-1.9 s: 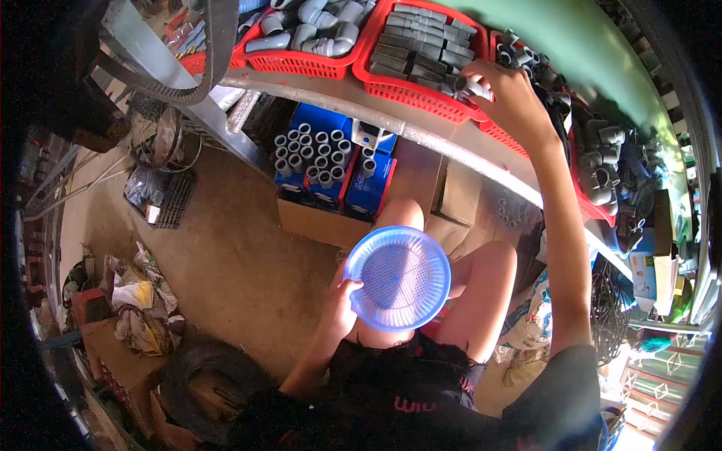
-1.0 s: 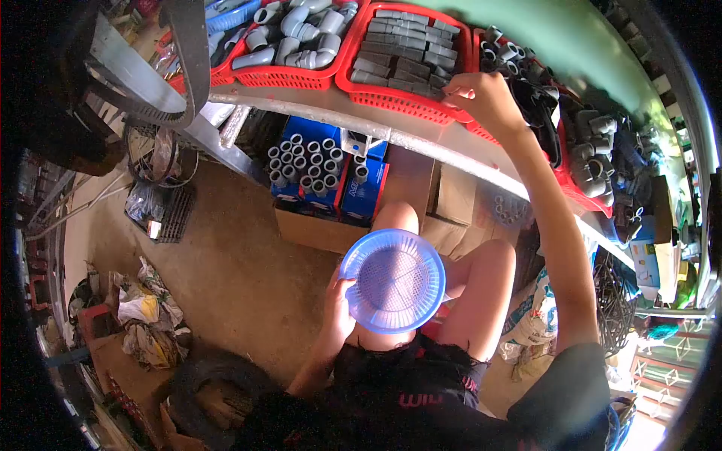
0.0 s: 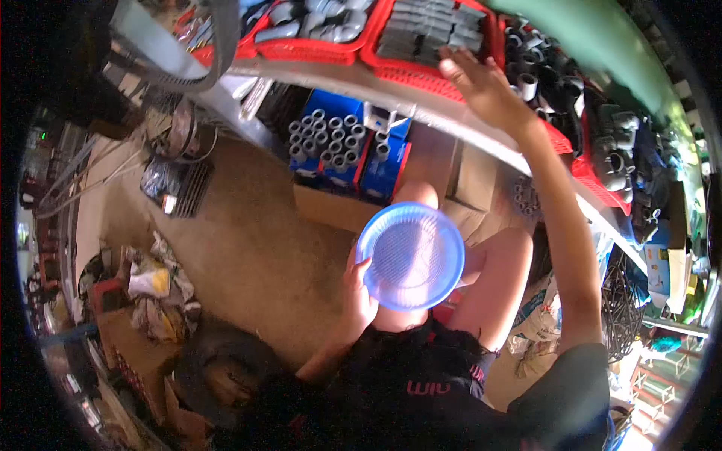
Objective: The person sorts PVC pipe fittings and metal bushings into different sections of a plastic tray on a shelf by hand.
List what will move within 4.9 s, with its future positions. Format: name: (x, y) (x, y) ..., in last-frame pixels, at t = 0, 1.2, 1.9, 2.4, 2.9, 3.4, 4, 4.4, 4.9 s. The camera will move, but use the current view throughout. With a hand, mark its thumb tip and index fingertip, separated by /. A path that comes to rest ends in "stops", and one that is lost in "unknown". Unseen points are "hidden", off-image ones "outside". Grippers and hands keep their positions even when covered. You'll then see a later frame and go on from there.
round blue plastic basket: (410, 256) (361, 234) (427, 243) (422, 240) (413, 238) stops
grey PVC coupling: hidden (429, 198) (426, 213) (416, 211) (406, 209) (401, 209) (399, 206) (407, 209) (404, 210)
grey PVC coupling: hidden (425, 214) (432, 233) (416, 226) (408, 225) stops
grey PVC coupling: hidden hidden hidden hidden hidden hidden (356, 155) (401, 248) (405, 244)
grey PVC coupling: hidden hidden hidden hidden hidden hidden (360, 170) (410, 264) (410, 260)
left hand: (366, 262)/(366, 241) (322, 250)/(326, 236) (391, 256)/(382, 231) (391, 260)/(380, 231) (387, 263)/(373, 236) (383, 260)/(371, 233) (380, 259)/(368, 233) stops
right hand: (443, 82)/(445, 55) (431, 202)/(443, 193) (431, 243)/(445, 209) (425, 238)/(432, 215) (353, 170)/(346, 138) (352, 155)/(352, 136) (373, 158)/(367, 154) (428, 256)/(418, 247) (434, 271)/(426, 241)

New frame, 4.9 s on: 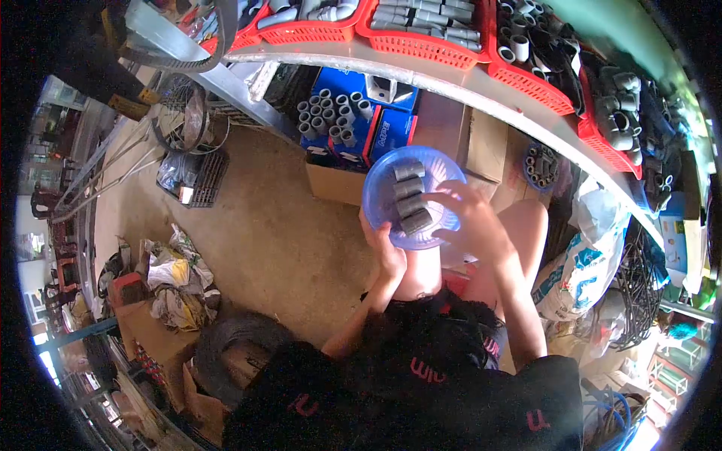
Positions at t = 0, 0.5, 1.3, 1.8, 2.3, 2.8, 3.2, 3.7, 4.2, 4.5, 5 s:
grey PVC coupling: (411, 205) (407, 203) (400, 206) (397, 209) (398, 206) (401, 208) (399, 207) stops
right hand: (441, 231)/(430, 199) (418, 229)/(415, 182) (418, 189)/(423, 163) (415, 183)/(422, 171) (434, 228)/(430, 205) (433, 236)/(428, 217) (419, 234)/(423, 217) (414, 228)/(420, 212) (354, 110)/(356, 95) (360, 108)/(357, 100) (375, 118)/(370, 112)

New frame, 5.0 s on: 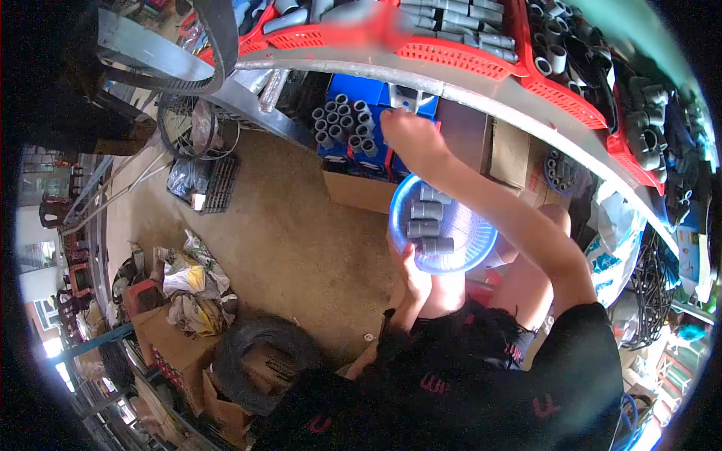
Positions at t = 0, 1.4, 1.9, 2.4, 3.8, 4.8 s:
grey PVC coupling: hidden hidden hidden hidden (443, 214) (460, 241)
grey PVC coupling: hidden hidden hidden hidden (461, 209) (483, 238)
grey PVC coupling: hidden hidden hidden hidden (446, 187) (487, 217)
right hand: (401, 132)/(396, 125) (479, 216)/(482, 200) (466, 228)/(477, 209) (365, 144)/(350, 137) (474, 198)/(464, 186) (506, 244)/(500, 229)

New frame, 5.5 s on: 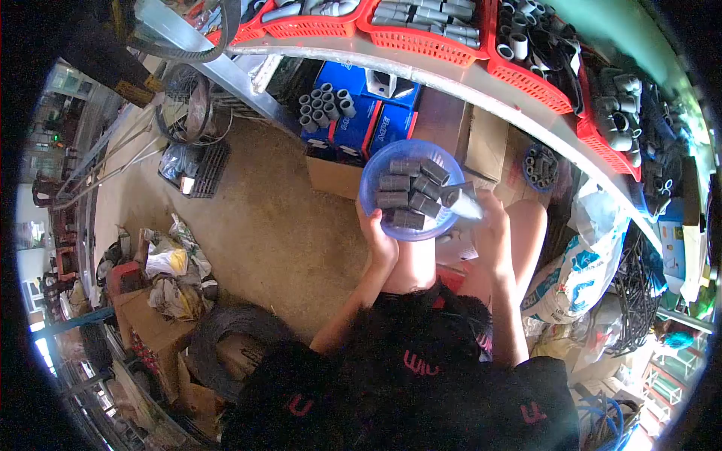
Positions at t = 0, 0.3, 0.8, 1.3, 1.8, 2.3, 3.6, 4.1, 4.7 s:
grey PVC coupling: (466, 206) (467, 193) (446, 207) (440, 211) (439, 213) (439, 219) (431, 224) (435, 223) (429, 223)
grey PVC coupling: (456, 193) (458, 191) (462, 188) (467, 184) (457, 191) (448, 194) (443, 205) stops
right hand: (475, 220)/(470, 199) (474, 205)/(475, 190) (470, 214)/(458, 199) (485, 197)/(479, 182) (461, 197)/(458, 182) (461, 195)/(461, 173) (451, 193)/(453, 187) (449, 211)/(455, 195) (439, 238)/(444, 213)

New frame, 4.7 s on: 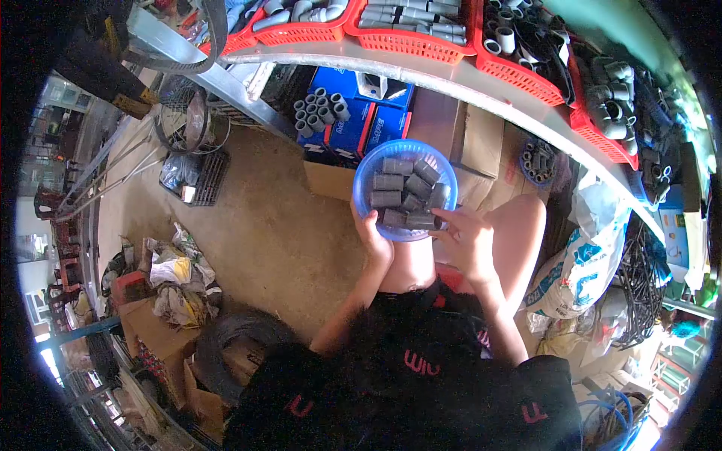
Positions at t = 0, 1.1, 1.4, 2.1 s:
right hand: (434, 236)/(438, 211) (424, 230)/(411, 218) (417, 230)/(405, 213) (337, 111)/(332, 101)

